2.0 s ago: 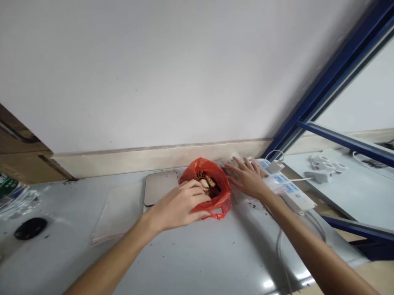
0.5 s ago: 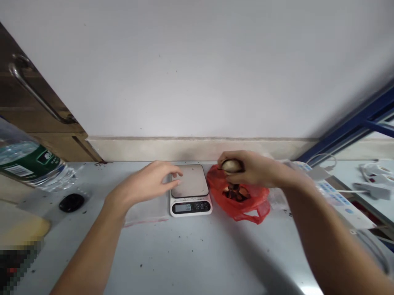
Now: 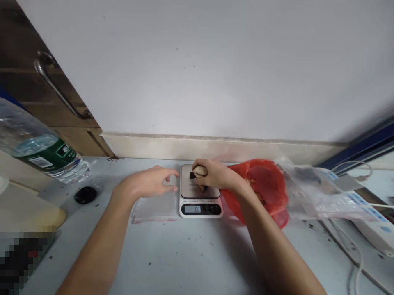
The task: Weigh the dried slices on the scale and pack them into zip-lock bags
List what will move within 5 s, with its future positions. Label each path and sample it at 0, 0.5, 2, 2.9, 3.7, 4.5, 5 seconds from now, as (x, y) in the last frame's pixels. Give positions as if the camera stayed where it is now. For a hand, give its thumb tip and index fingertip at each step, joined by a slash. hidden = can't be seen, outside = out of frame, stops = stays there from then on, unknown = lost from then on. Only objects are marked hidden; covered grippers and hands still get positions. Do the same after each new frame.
clear zip-lock bag: (156, 205) (156, 205) (163, 188) (161, 184) (162, 181) stops
tan and brown dried slice: hidden hidden hidden (212, 180) (243, 173) (220, 179) (207, 191)
left hand: (176, 187)/(179, 178) (178, 189)/(181, 179) (168, 169)/(165, 163) (162, 162)/(161, 163) (163, 165)/(164, 165) (167, 168)/(166, 169) (167, 168)/(165, 168)
right hand: (200, 181)/(191, 175) (199, 176)/(194, 167) (184, 171)/(174, 169) (214, 186)/(217, 176) (244, 172)/(239, 163) (223, 181)/(222, 174) (203, 168)/(200, 167)

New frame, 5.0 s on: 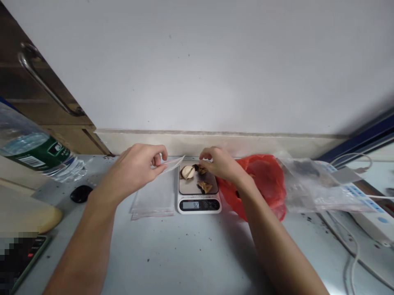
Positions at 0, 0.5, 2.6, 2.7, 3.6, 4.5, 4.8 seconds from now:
bunch of dried slices with a round pale piece: (192, 172) (192, 172) (199, 175) (199, 175) (183, 174) (175, 180) (179, 180)
clear zip-lock bag: (159, 177) (161, 176) (169, 168) (171, 172) (170, 169) (177, 165) (186, 162)
left hand: (164, 164)/(161, 165) (164, 164)/(162, 167) (174, 178)/(174, 162) (175, 185)/(179, 165) (176, 178)/(175, 162) (181, 172)/(184, 141) (186, 157)/(183, 138)
right hand: (201, 164)/(198, 163) (192, 165)/(191, 166) (204, 186)/(199, 172) (207, 185)/(202, 181) (185, 161)/(187, 155) (192, 169)/(193, 170) (184, 162)/(201, 164)

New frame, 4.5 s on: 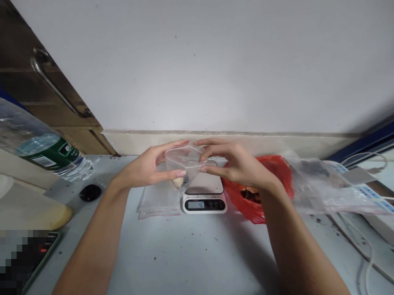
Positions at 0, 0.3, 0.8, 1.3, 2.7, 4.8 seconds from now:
bunch of dried slices with a round pale piece: (182, 179) (185, 179) (207, 179) (197, 182) (199, 178) (324, 164)
clear zip-lock bag: (183, 165) (191, 162) (205, 170) (203, 170) (211, 172) (329, 177)
left hand: (188, 172)/(189, 141) (192, 157)/(188, 138) (191, 153)/(192, 155) (188, 156)/(195, 163) (210, 149)/(215, 157) unknown
right hand: (198, 169)/(199, 170) (190, 161)/(207, 164) (190, 158)/(217, 162) (197, 161)/(196, 154) (231, 176)/(221, 158) unknown

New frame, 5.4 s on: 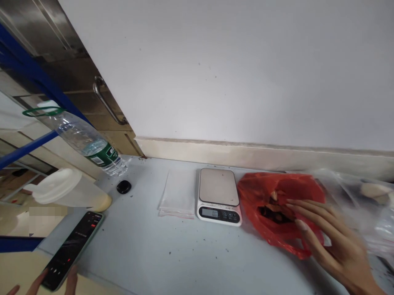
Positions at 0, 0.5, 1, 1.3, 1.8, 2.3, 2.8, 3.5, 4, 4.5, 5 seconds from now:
bunch of dark dried slices: hidden hidden (267, 191) (258, 182) (248, 180) (264, 179) (276, 180) (212, 173) (214, 182) (217, 186) (217, 186)
dark dried slice: hidden hidden hidden hidden hidden hidden hidden hidden (201, 172) (195, 174) (192, 174)

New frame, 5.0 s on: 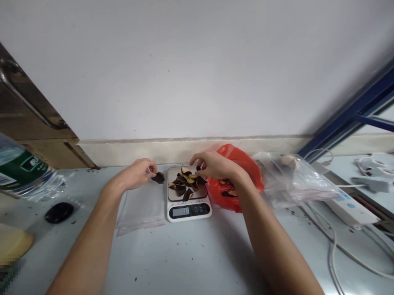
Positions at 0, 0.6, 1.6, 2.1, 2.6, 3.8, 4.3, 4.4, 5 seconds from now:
dark dried slice: (158, 178) (174, 171) stops
small pale dried slice: (201, 179) (205, 163) hidden hidden hidden hidden hidden hidden hidden
left hand: (153, 172)/(154, 176) (169, 166)/(169, 169) (153, 187)/(153, 182) (159, 174)/(167, 163) (161, 173)/(173, 168) (155, 179)/(159, 170) stops
right hand: (198, 173)/(188, 167) (209, 157)/(204, 152) (230, 165)/(222, 161) (204, 189)/(194, 173) (199, 186)/(197, 181) (221, 169)/(210, 163) (212, 194)/(214, 189) (212, 194)/(212, 189) (234, 175)/(231, 175)

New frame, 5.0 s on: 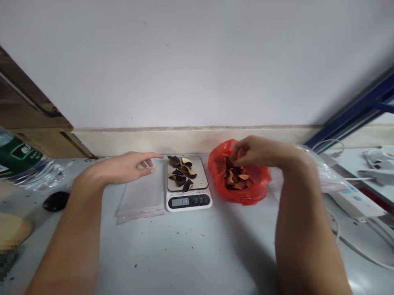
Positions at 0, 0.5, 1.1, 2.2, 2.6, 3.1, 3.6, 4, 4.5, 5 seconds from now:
clear zip-lock bag: (141, 197) (141, 197) (141, 197) (141, 197) (142, 189) (154, 162) (174, 162) (214, 150) (211, 147) (186, 141)
dark dried slice with pale edge: (188, 185) (187, 186) (238, 166) hidden hidden hidden hidden hidden hidden hidden
left hand: (155, 169)/(160, 158) (149, 174)/(152, 173) (150, 176)/(151, 171) (150, 179)/(157, 164) (149, 174)/(153, 169) (141, 142)/(137, 145) (173, 148)/(164, 148) (182, 151)/(180, 154) (178, 144)/(174, 153) (193, 139)/(186, 143)
right hand: (236, 166)/(232, 166) (197, 189)/(186, 187) (243, 171)/(236, 171) (225, 166)/(224, 162) (230, 150)/(227, 146) (181, 174)/(177, 161) (175, 159)/(184, 157) (171, 145)/(181, 145) (190, 143)/(199, 145) (193, 146)/(183, 141)

